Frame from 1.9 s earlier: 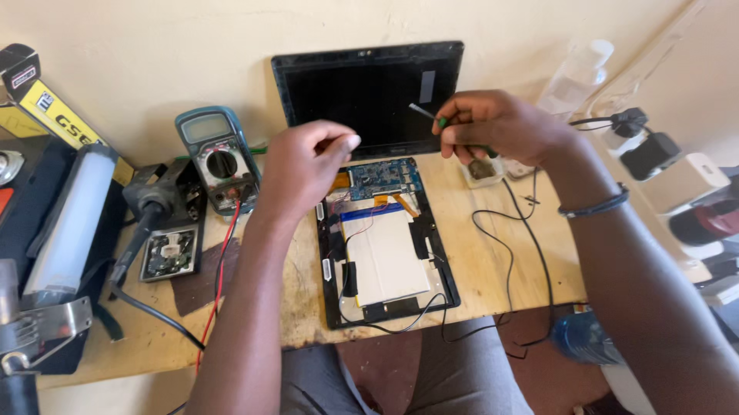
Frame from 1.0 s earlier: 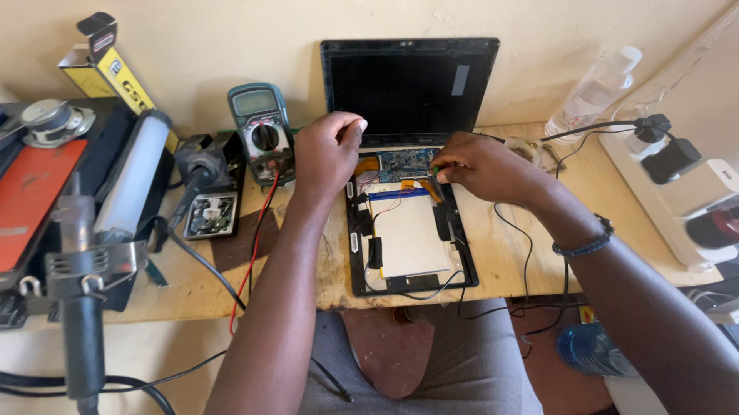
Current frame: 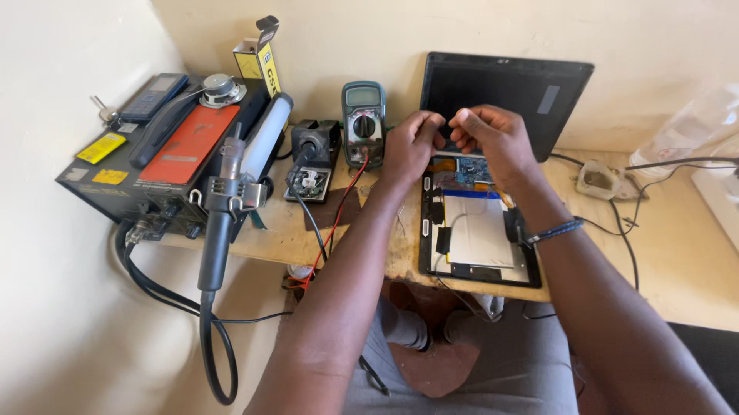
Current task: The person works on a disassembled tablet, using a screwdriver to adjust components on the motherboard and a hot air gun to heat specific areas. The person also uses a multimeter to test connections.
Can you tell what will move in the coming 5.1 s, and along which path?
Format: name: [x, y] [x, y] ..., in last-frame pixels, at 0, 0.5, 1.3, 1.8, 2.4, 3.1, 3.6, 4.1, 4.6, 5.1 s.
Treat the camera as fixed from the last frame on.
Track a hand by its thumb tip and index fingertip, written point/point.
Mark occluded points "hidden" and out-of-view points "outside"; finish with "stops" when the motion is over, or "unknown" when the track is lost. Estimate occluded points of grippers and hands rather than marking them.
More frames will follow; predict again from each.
left hand: [438, 117]/[443, 122] [441, 120]/[438, 131] [434, 118]/[435, 116] [436, 114]/[436, 120] [432, 115]/[428, 115] [187, 143]/[199, 132] [94, 213]/[150, 179] [151, 232]/[160, 178] [143, 232]/[159, 183] [140, 233]/[159, 181]
right hand: [463, 110]/[453, 122] [472, 108]/[457, 124] [467, 103]/[453, 121] [464, 96]/[447, 118] [487, 91]/[452, 118] [480, 98]/[445, 126] [479, 100]/[444, 128] [471, 102]/[437, 131] [467, 104]/[435, 134] [464, 105]/[432, 136]

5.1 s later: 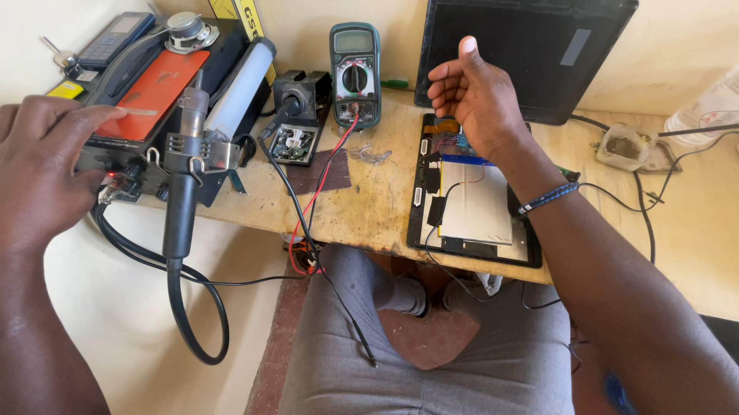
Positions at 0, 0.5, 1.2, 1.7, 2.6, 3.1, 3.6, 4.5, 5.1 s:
left hand: [100, 180]/[114, 122] [110, 178]/[113, 117] [108, 166]/[115, 119] [198, 91]/[205, 73] [462, 66]/[464, 63] [454, 62]/[462, 67] [455, 59]/[452, 78] [446, 62]/[454, 66] [441, 72]/[451, 69]
right hand: [476, 41]/[436, 81] [472, 43]/[434, 82] [478, 42]/[437, 81] [478, 39]/[438, 79] [484, 41]/[446, 72] [477, 43]/[448, 77] [459, 58]/[443, 77] [468, 50]/[448, 77] [461, 63]/[441, 76]

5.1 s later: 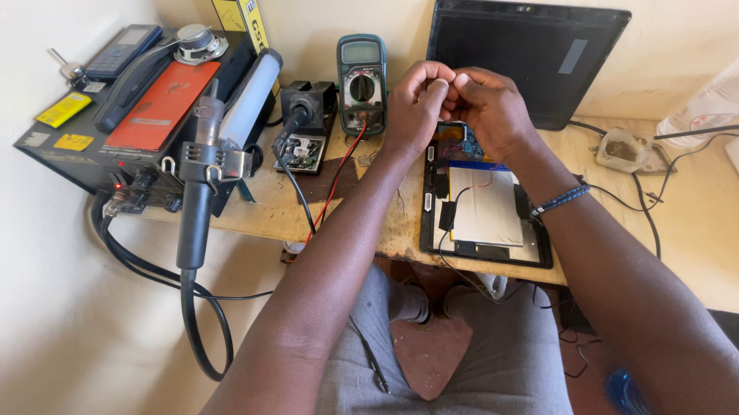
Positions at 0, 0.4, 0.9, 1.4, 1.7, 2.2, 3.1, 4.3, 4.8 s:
left hand: [443, 81]/[452, 78] [442, 81]/[452, 78] [441, 78]/[453, 77] [452, 65]/[457, 74] [460, 64]/[453, 81] [454, 78]/[435, 97] [465, 72]/[440, 100] [445, 66]/[435, 102] [439, 62]/[440, 99]
right hand: [464, 72]/[444, 85] [462, 69]/[442, 82] [465, 69]/[445, 85] [477, 61]/[453, 83] [486, 52]/[452, 80] [472, 74]/[459, 71] [488, 55]/[470, 67] [580, 8]/[550, 59] [503, 80]/[513, 90]

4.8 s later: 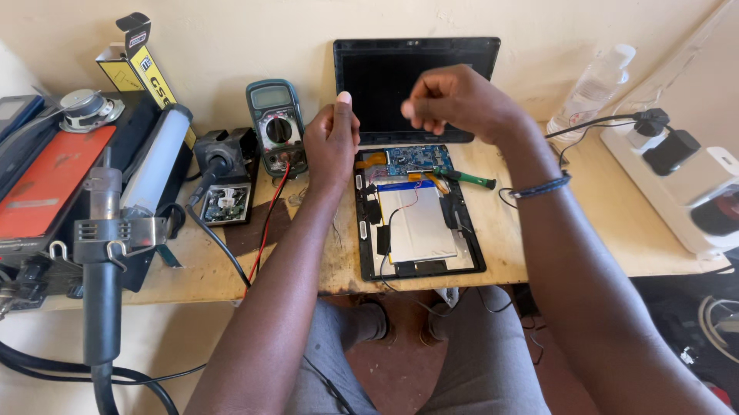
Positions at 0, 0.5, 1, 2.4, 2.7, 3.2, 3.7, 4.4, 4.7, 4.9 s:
green-handled screwdriver: [457, 175] [459, 175] [472, 162] [452, 148] [450, 148] [445, 152] [437, 151] [434, 150] stops
left hand: [347, 99]/[356, 132] [372, 126]/[372, 126] [369, 142]/[372, 136] [366, 148]/[376, 142] [367, 151]/[371, 146] [368, 151]/[373, 148] [368, 149]/[372, 145] stops
right hand: [407, 109]/[418, 117] [448, 181]/[449, 167] [468, 159]/[465, 152] [442, 142]/[443, 141] [438, 138]/[444, 139] [438, 148]/[439, 153] [443, 153]/[440, 153] [436, 151]/[430, 147] stops

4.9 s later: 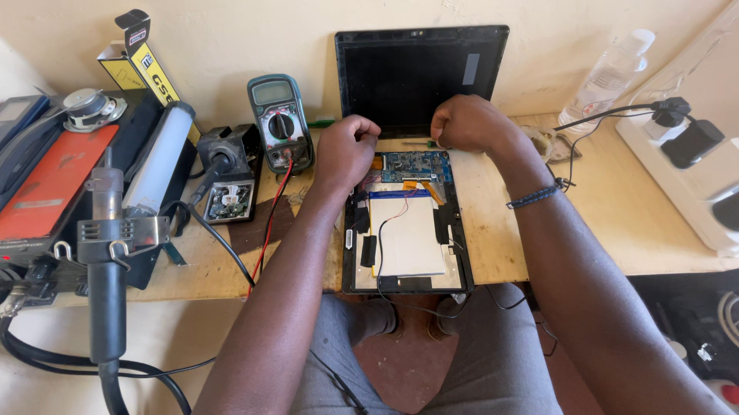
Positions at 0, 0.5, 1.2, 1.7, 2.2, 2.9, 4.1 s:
left hand: [372, 136]/[376, 131] [374, 133]/[377, 125] [383, 128]/[381, 125] [381, 126]/[381, 125] [356, 96]/[364, 117] [360, 96]/[367, 117] [385, 118]/[380, 136]
right hand: [444, 142]/[436, 138] [439, 143]/[432, 136] [428, 144]/[423, 136] [419, 131]/[417, 127] [410, 118]/[411, 113] [413, 113]/[415, 109] [416, 110]/[418, 106]

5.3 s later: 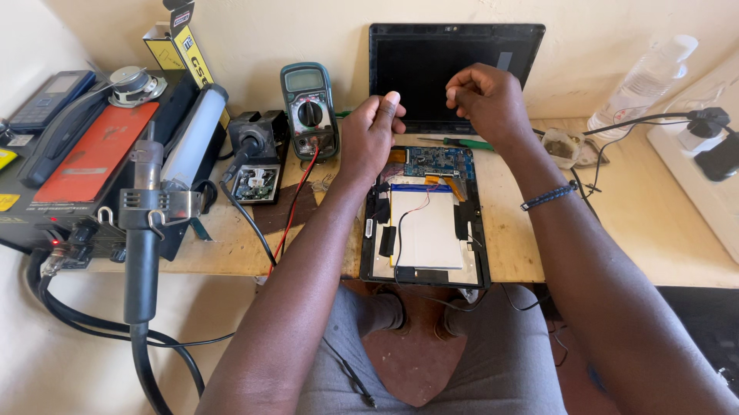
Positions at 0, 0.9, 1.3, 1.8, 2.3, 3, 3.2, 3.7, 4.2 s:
left hand: [396, 97]/[402, 116] [396, 95]/[401, 118] [396, 95]/[401, 119] [394, 94]/[401, 119] [394, 94]/[401, 117] [389, 90]/[399, 114] [390, 88]/[399, 107] [384, 95]/[388, 94] [329, 71]/[342, 70]
right hand: [452, 90]/[450, 92] [453, 89]/[449, 92] [454, 88]/[450, 91] [458, 83]/[451, 87] [457, 83]/[451, 86] [412, 86]/[407, 85] [403, 97]/[401, 92] [416, 95]/[412, 94] [417, 95]/[414, 92]

